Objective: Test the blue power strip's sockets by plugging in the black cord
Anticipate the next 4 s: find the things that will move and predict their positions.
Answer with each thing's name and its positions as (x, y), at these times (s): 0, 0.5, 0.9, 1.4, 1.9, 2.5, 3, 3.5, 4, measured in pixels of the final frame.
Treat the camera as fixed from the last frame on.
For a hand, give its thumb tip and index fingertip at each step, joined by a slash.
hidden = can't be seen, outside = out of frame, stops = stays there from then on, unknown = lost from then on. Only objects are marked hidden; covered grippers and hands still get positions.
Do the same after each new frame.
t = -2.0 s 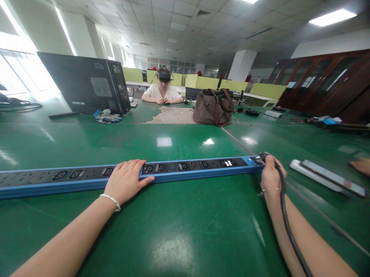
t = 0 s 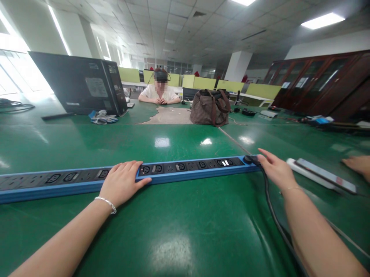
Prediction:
black power cord with plug: (249, 159) (248, 159) (249, 160) (247, 158) (248, 159) (246, 155) (242, 157) stops
right hand: (258, 157)/(257, 152) (253, 160)/(250, 155) (253, 162)/(251, 155) (252, 161)/(251, 155) (251, 160)/(253, 163) (252, 157)/(251, 161) (247, 158)/(248, 159) (246, 158)/(247, 160) (243, 160)/(244, 164)

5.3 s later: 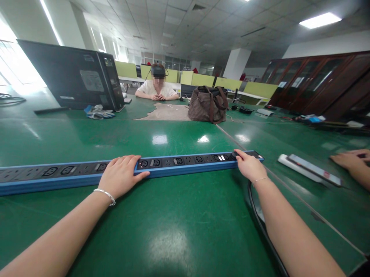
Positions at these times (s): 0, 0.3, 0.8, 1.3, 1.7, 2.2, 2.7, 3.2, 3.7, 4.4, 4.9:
black power cord with plug: (236, 155) (236, 154) (239, 151) (225, 151) (212, 156) (208, 158) (209, 157) (212, 157) (210, 157) (219, 152) hidden
right hand: (238, 157)/(235, 151) (237, 157)/(235, 151) (241, 155)/(240, 149) (230, 152)/(227, 147) (217, 156)/(214, 151) (212, 158)/(211, 153) (212, 158)/(212, 154) (212, 157)/(216, 157) (212, 157)/(216, 163) (223, 152)/(220, 162) unknown

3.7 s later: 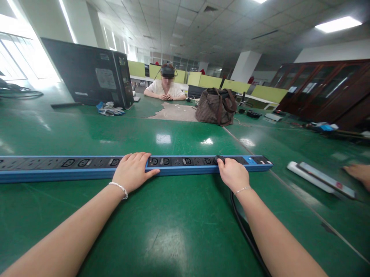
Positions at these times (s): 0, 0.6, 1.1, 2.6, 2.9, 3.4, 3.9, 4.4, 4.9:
black power cord with plug: (219, 159) (228, 155) hidden (180, 157) (180, 158) (177, 158) stops
right hand: (220, 160)/(224, 166) (232, 156)/(229, 165) unknown

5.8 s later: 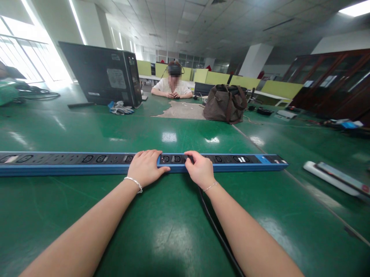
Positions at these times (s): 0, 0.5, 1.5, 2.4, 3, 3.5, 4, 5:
black power cord with plug: (189, 158) (189, 149) (149, 154) (152, 157) (151, 158) (153, 159) (152, 158) (109, 149)
left hand: (169, 168)/(162, 153) (166, 160)/(161, 150) (151, 152)/(148, 152) (155, 155)/(150, 155) (155, 154)/(152, 155) (156, 154)/(152, 155) (158, 154)/(151, 155) (112, 146)/(108, 148)
right hand: (189, 158)/(185, 153) (189, 150)/(188, 142) (189, 156)/(186, 155) stops

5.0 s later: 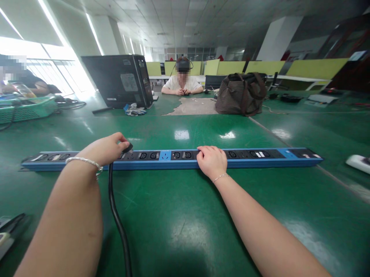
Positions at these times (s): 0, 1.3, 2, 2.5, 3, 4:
black power cord with plug: (126, 147) (130, 155) (130, 154) (130, 154) (140, 153) (162, 152)
left hand: (128, 144)/(125, 146) (133, 150)/(129, 151) (134, 151)/(130, 152) (134, 152)/(123, 153) unknown

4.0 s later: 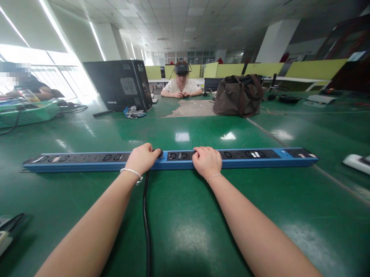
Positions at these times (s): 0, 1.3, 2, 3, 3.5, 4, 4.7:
black power cord with plug: (158, 153) (161, 155) (157, 156) (158, 157) (168, 143) (204, 149) (196, 152)
left hand: (159, 150)/(153, 156) (164, 149)/(158, 158) (156, 162)/(156, 153) (158, 161)/(158, 152) (164, 163)/(158, 151) stops
right hand: (197, 153)/(194, 151) (197, 153)/(193, 151) (157, 161)/(156, 152) (161, 158)/(157, 150) (167, 144)/(165, 135) (201, 152)/(200, 145) (195, 154)/(192, 146)

